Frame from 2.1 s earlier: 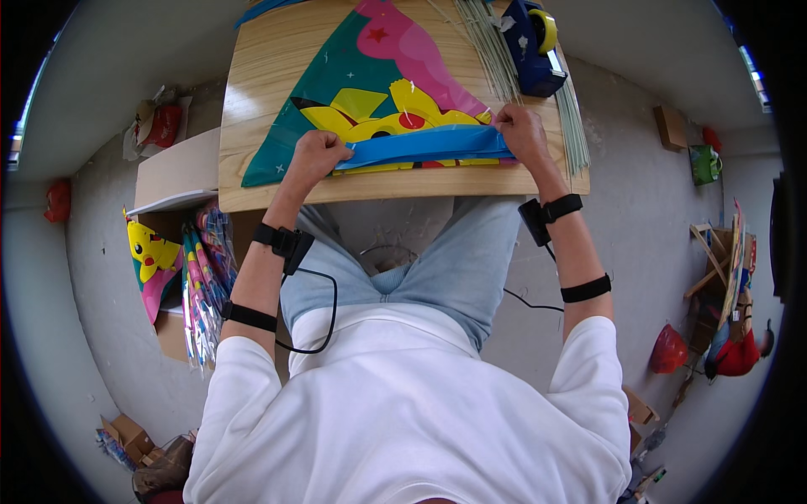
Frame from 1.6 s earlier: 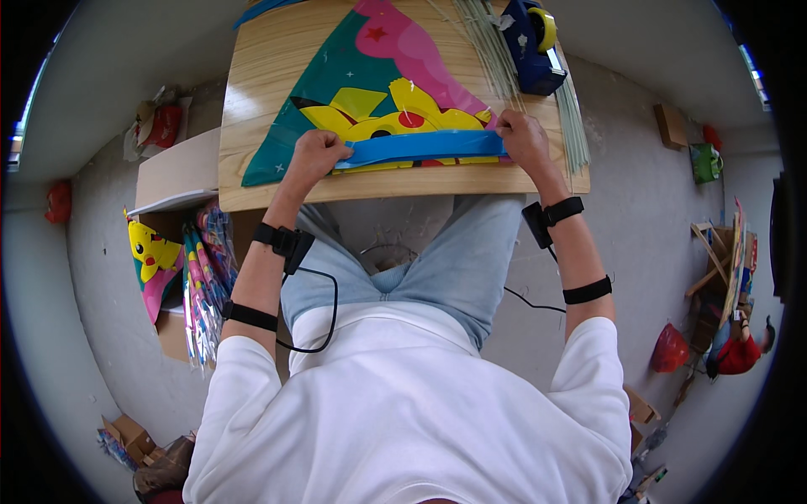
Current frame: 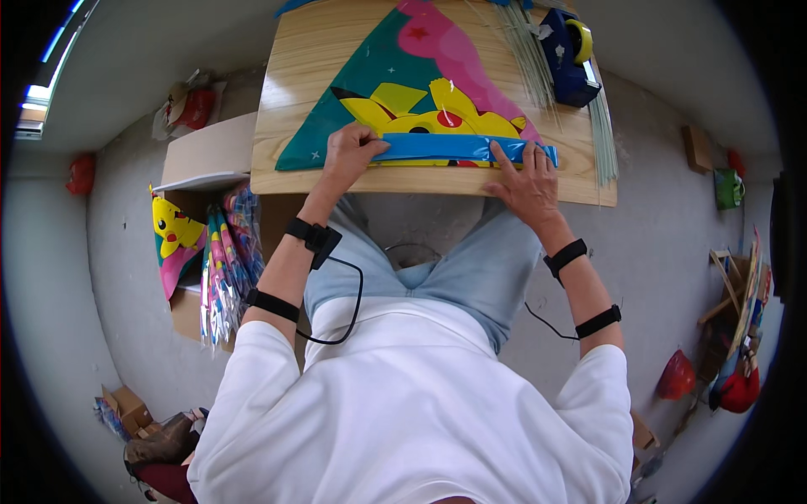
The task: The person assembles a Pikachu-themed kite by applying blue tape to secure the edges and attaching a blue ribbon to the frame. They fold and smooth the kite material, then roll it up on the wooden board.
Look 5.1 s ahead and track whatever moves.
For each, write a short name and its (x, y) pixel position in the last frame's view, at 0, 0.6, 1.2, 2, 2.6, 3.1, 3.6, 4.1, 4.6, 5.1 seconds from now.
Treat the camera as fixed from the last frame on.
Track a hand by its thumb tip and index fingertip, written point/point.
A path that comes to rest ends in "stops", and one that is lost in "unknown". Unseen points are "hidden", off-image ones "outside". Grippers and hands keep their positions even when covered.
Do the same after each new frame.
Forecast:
left hand: (387, 144)/(372, 145) (389, 147)/(400, 128) (417, 163)/(426, 147) (420, 166)/(425, 141) (424, 166)/(421, 138) (425, 167)/(426, 137) (425, 167)/(427, 138) (424, 165)/(425, 137) (422, 168)/(421, 140) (395, 167)/(387, 147)
right hand: (486, 183)/(496, 142) (486, 184)/(496, 144) (495, 170)/(503, 139) (530, 153)/(531, 139) (533, 152)/(532, 143) (534, 147)/(529, 134) (495, 145)/(496, 134) (486, 144)/(493, 139) stops

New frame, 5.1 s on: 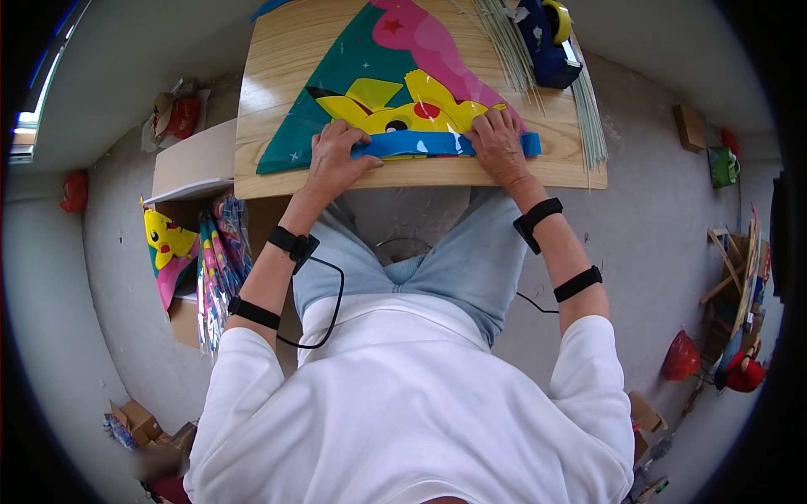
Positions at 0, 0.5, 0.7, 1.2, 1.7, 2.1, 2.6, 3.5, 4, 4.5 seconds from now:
thin pale stick: hidden hidden hidden hidden hidden hidden hidden hidden (586, 141) (573, 171)
left hand: (376, 162)/(367, 143) (421, 167)/(423, 144) (418, 173)/(420, 146) (420, 175)/(421, 147) (418, 176)/(420, 147) (419, 176)/(421, 147) stops
right hand: (468, 133)/(476, 128) (467, 134)/(474, 127) (469, 132)/(476, 127) (526, 133)/(534, 138) (516, 139)/(526, 146) (518, 140)/(527, 144) (518, 138)/(521, 132) (580, 147)/(583, 147) (581, 184)/(583, 184) (567, 218)/(569, 223)

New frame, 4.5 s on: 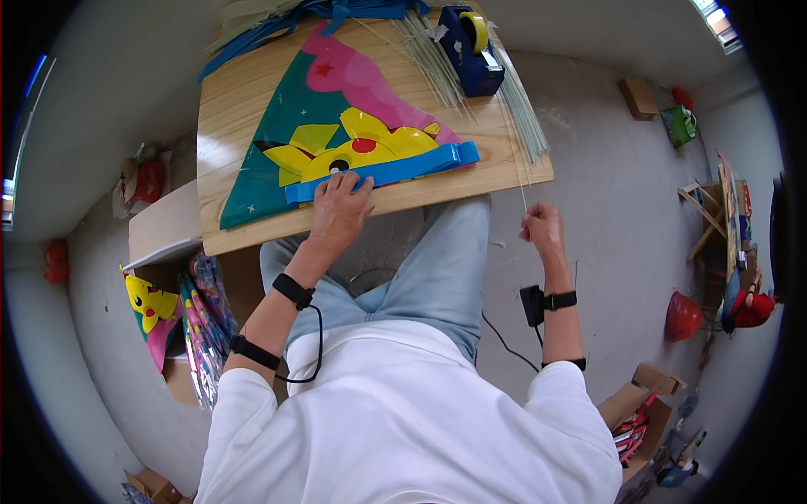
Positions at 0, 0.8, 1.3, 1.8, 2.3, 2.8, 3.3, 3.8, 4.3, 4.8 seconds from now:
thin pale stick: (520, 170) (579, 163) (325, 176) (345, 174) stops
left hand: (367, 206)/(371, 180) (372, 205)/(373, 180) (367, 201)/(370, 180) (370, 202)/(372, 179) (372, 203)/(373, 179) (372, 201)/(373, 177) (369, 201)/(372, 177) (372, 201)/(375, 177) (332, 199)/(330, 180) (272, 188)/(273, 188)
right hand: (523, 217)/(525, 221) (536, 264)/(533, 257) (370, 159)/(364, 156) (399, 170)/(397, 168) (405, 170)/(398, 165) (404, 169)/(401, 167) (403, 167)/(399, 165) (392, 195)/(400, 164) (387, 213)/(400, 162) (386, 215)/(401, 161)

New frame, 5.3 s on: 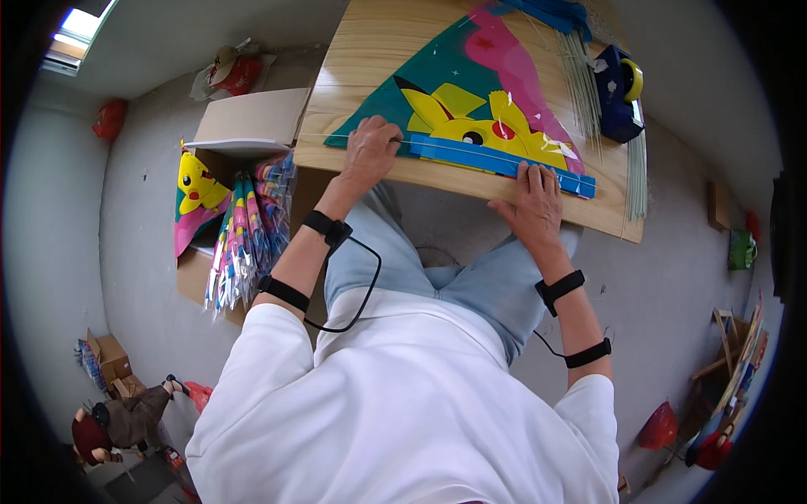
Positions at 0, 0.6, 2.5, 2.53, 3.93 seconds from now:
left hand: (397, 141)/(399, 139) (457, 170)/(459, 142) (423, 160)/(421, 152) (421, 160)/(419, 153) (471, 195)/(471, 155)
right hand: (493, 202)/(526, 161) (492, 204)/(525, 162) (491, 202)/(525, 162) (491, 202)/(525, 162) (559, 193)/(583, 176)

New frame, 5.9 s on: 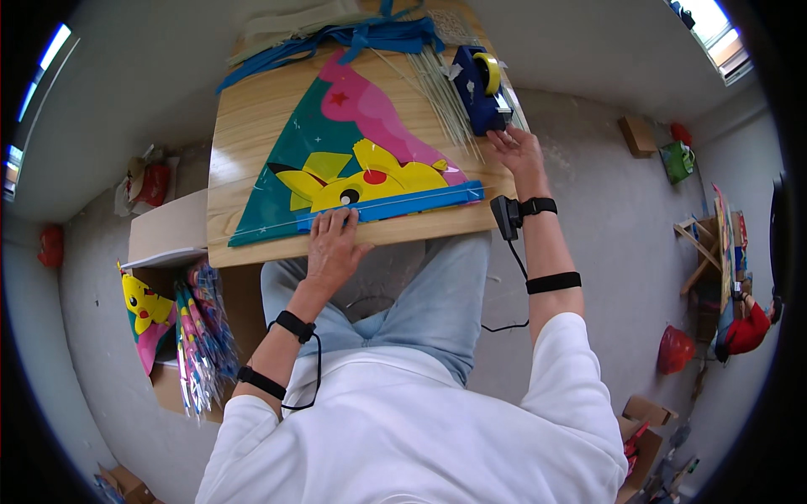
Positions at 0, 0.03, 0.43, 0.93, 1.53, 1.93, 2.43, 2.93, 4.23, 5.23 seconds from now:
folded blue ribbon: (391, 207) (392, 206) (387, 207) (386, 206) (384, 208) (385, 208) (386, 206) (385, 208) (378, 208) (472, 172)
piece of clear tape: hidden hidden (503, 121) (400, 182) (375, 203) (375, 205) (376, 205) hidden hidden hidden
left hand: (366, 247)/(354, 211) (367, 247)/(355, 211) (365, 248)/(352, 212) (370, 246)/(356, 210) (371, 244)/(363, 206) (372, 245)/(368, 209) (372, 244)/(368, 209) (370, 244)/(368, 210) (357, 227)/(357, 211) (338, 208)/(342, 197)
right hand: (511, 121)/(503, 126) (510, 121)/(504, 125) (504, 128)/(503, 131) (404, 181)/(408, 185) (379, 201)/(387, 204) (381, 202)/(391, 206) (397, 186)/(401, 197) (377, 241)/(377, 206) (383, 223)/(384, 202) (388, 198)/(385, 184)

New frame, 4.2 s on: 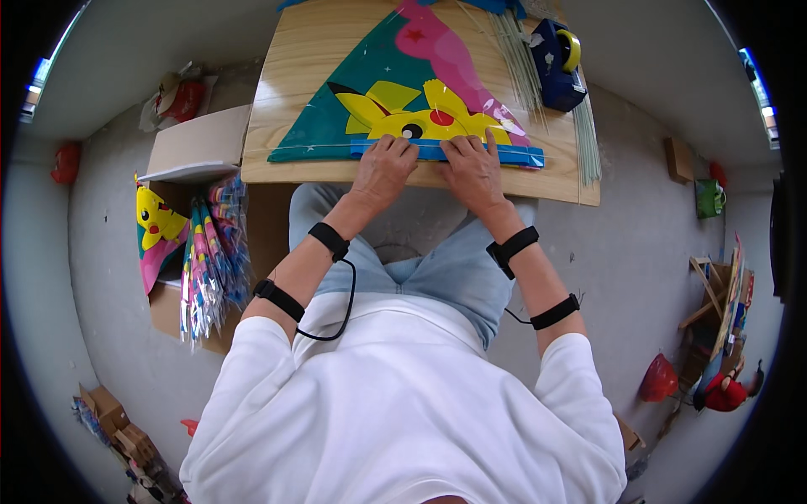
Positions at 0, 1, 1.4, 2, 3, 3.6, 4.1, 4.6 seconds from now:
folded blue ribbon: (439, 151) (538, 141) (538, 142) (536, 138) (527, 155) (518, 161) hidden hidden
left hand: (412, 166)/(416, 149) (396, 142)/(403, 132) (396, 143)/(403, 132) (391, 135)/(399, 125) (384, 194)/(378, 149) unknown
right hand: (439, 167)/(446, 146) (449, 144)/(448, 130) (448, 147)/(449, 126) (412, 184)/(435, 128) (401, 207)/(415, 141) (504, 161)/(510, 139) (506, 154)/(510, 151) (481, 182)/(504, 145)

